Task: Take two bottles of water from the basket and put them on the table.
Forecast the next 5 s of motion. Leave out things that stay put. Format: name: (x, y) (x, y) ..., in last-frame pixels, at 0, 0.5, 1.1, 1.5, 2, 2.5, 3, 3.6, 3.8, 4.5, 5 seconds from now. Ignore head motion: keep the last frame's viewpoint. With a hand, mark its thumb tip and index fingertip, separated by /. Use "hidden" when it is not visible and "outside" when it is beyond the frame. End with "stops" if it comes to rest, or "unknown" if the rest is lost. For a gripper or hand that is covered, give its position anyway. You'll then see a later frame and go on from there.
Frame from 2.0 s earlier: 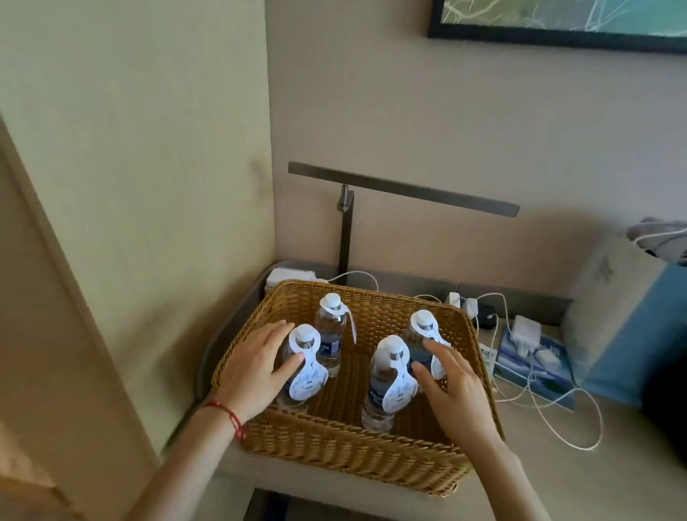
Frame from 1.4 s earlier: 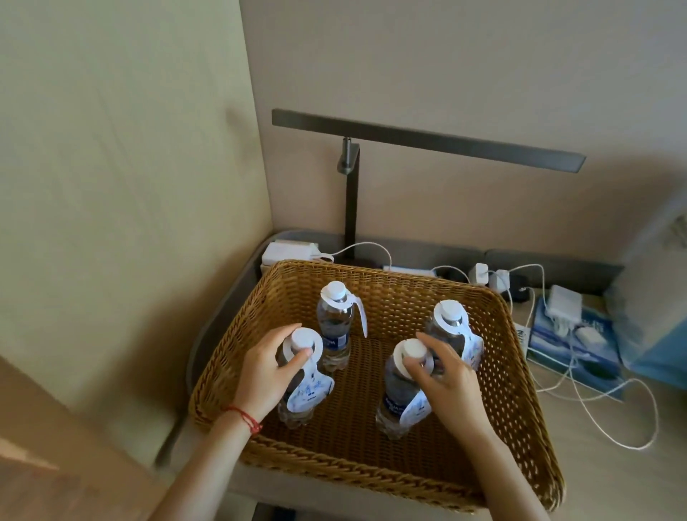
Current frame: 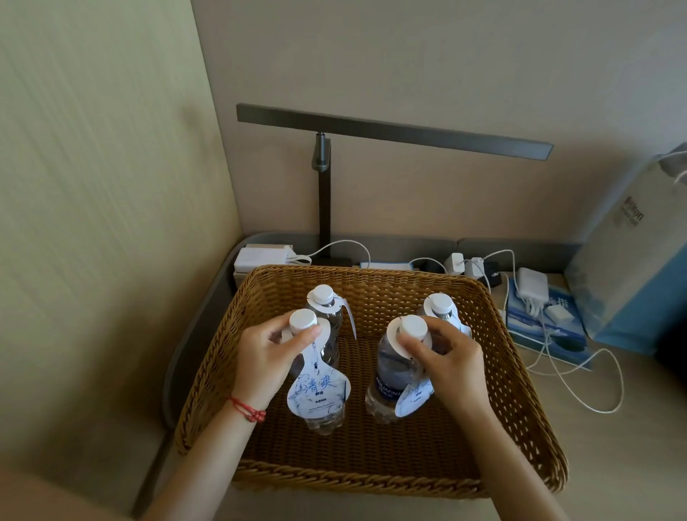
clear water bottle with blue label: (313, 374) (328, 355) (380, 361) (458, 407) outside outside outside outside outside (671, 429) (601, 396)
clear water bottle with blue label: (396, 371) (415, 366) (475, 364) (544, 374) outside outside outside outside outside outside (646, 415)
left hand: (323, 326)/(316, 313) (349, 301)/(341, 289) (400, 299)/(398, 276) (493, 325)/(464, 294) outside outside unknown
right hand: (399, 339)/(408, 320) (425, 322)/(435, 303) (502, 308)/(514, 289) (622, 322)/(637, 305) outside outside unknown

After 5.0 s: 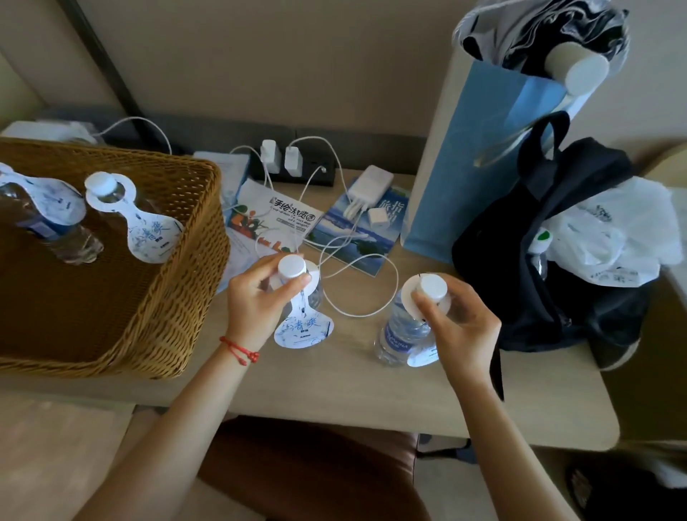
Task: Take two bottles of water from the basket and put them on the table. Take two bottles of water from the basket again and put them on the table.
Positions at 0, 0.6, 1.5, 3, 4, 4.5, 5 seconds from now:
clear water bottle with blue label: (299, 298) (304, 285) (305, 293) stops
clear water bottle with blue label: (409, 322) (412, 303) (390, 323) stops
left hand: (305, 276)/(300, 257) (313, 260)/(308, 242) (290, 287)/(281, 256) outside outside outside outside
right hand: (416, 293)/(429, 279) (416, 274)/(430, 259) (425, 295)/(444, 260) outside outside (5, 262)/(52, 227) (55, 206)/(88, 177)

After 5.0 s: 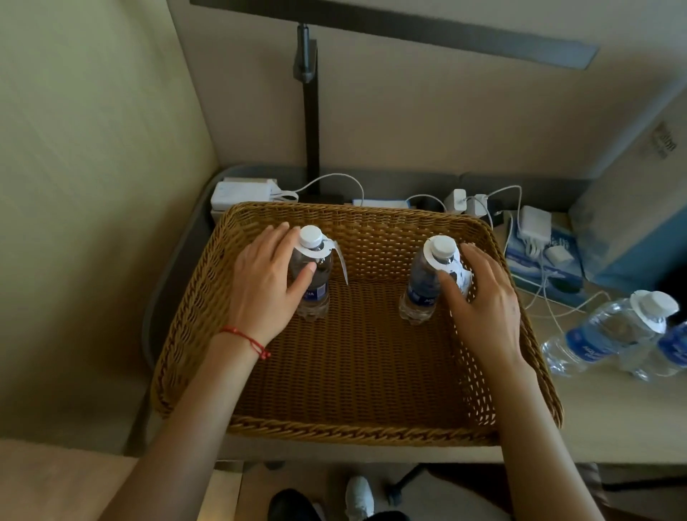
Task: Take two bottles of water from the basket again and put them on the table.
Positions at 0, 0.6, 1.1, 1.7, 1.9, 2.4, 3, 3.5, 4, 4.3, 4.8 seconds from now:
clear water bottle with blue label: (311, 274) (312, 273) (313, 272) (316, 282) (323, 285) (319, 288) (217, 426) outside outside outside outside
clear water bottle with blue label: (428, 280) (428, 277) (427, 278) (424, 283) (424, 279) (438, 279) (448, 404) outside outside outside outside
white paper bottle neck tag: (459, 274) (456, 292) (458, 295) (460, 300) (467, 297) (488, 294) (535, 454) outside outside outside outside
white paper bottle neck tag: (339, 258) (340, 258) (346, 254) (351, 253) (362, 248) (369, 246) (320, 353) outside outside outside outside
left hand: (309, 263)/(295, 229) (320, 242)/(310, 219) (320, 242)/(313, 225) (314, 233)/(309, 221) (324, 224)/(315, 214) (310, 214)/(310, 204) (159, 285)/(172, 268) outside outside outside outside
right hand: (443, 273)/(463, 244) (439, 249)/(448, 228) (429, 255)/(438, 235) (432, 244)/(439, 239) (437, 236)/(439, 226) (453, 222)/(450, 207) (504, 308)/(504, 277) outside outside outside unknown

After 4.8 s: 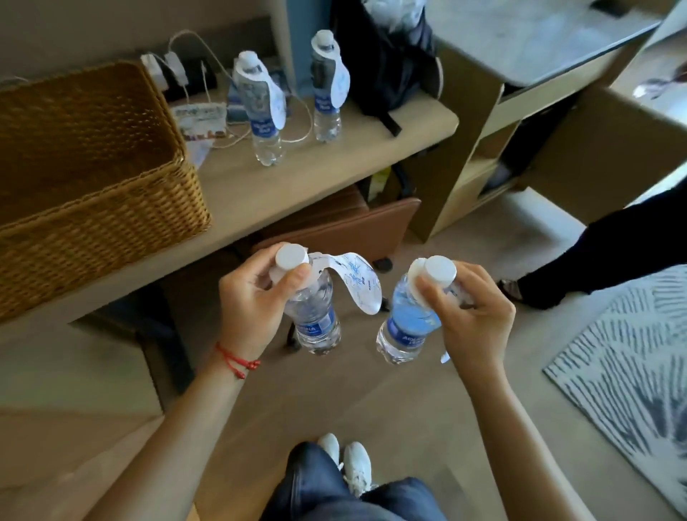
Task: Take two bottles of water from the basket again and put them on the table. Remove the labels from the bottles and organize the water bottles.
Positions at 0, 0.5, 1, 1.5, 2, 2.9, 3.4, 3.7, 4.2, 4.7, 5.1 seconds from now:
clear water bottle with blue label: (308, 302) (361, 249) (378, 185) (321, 132) (266, 123) (252, 134) stops
clear water bottle with blue label: (413, 312) (476, 251) (483, 146) (414, 80) (343, 68) (321, 73) (324, 78) (326, 76) (328, 75) (325, 101) (326, 102)
white paper bottle neck tag: (445, 353) (498, 294) (506, 180) (439, 108) (372, 96) (349, 99) (357, 102) (357, 96) (348, 86) stops
white paper bottle neck tag: (355, 279) (407, 231) (410, 153) (348, 96) (291, 94) (274, 111) (275, 111) (271, 119) stops
left hand: (305, 261)/(301, 246) (372, 203)/(365, 195) (381, 130)/(369, 124) (313, 74)/(301, 61) (259, 70)/(249, 70) (245, 90)/(232, 86) (249, 90)/(230, 85) (245, 82)/(222, 74) (316, 75)/(302, 64) (321, 98)/(309, 82) (321, 103)/(314, 83)
right hand: (421, 276)/(432, 265) (487, 219)/(497, 213) (477, 116)/(479, 117) (406, 59)/(411, 50) (339, 61)/(343, 53) (315, 73)/(316, 61) (318, 76)/(317, 65) (319, 76)/(318, 62) (334, 59)/(330, 51) (336, 67)/(333, 68) (331, 68)/(337, 73)

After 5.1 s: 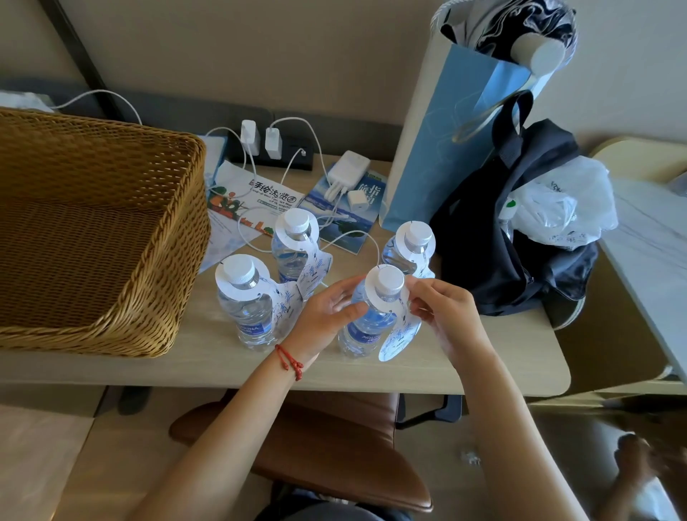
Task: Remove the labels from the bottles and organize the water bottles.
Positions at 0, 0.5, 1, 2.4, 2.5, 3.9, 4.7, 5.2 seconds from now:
white paper bottle neck tag: (400, 325) (407, 330) (408, 313) (499, 372) stops
left hand: (366, 307)/(370, 281) (367, 309)/(372, 283) (377, 307)/(372, 279) (390, 313)/(374, 277) (390, 313)/(374, 277) (251, 358)/(232, 335) (240, 312)/(229, 270) (242, 311)/(232, 267)
right hand: (403, 278)/(404, 295) (407, 273)/(413, 295) (412, 262)/(417, 283) (509, 332)/(505, 338) (507, 333)/(502, 341) (336, 344)/(340, 332) (285, 270)/(286, 264) (270, 264)/(264, 272)

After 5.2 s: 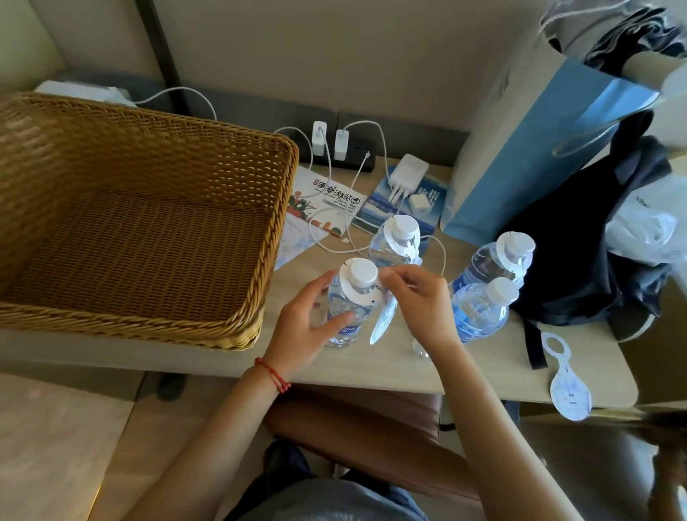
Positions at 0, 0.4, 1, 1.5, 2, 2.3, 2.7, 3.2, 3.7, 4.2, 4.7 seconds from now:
white paper bottle neck tag: (383, 310) (385, 304) (395, 308) (424, 371) (527, 406) (576, 405) (566, 382) (560, 383) (550, 396) stops
left hand: (353, 312)/(339, 269) (353, 313)/(338, 271) (349, 313)/(334, 271) (352, 359)/(342, 331) (480, 404)/(460, 371) (527, 412)/(508, 379) (531, 395)/(516, 365) (523, 386)/(508, 358) (548, 382)/(522, 352) (543, 330)/(516, 298) (495, 249)/(490, 224)
right hand: (381, 268)/(377, 277) (382, 261)/(379, 276) (394, 265)/(394, 286) (435, 334)/(435, 357) (543, 375)/(547, 401) (596, 377)/(591, 398) (586, 350)/(579, 364) (583, 347)/(574, 349) (596, 338)/(591, 341) (596, 301)/(591, 305) (567, 253)/(563, 257)

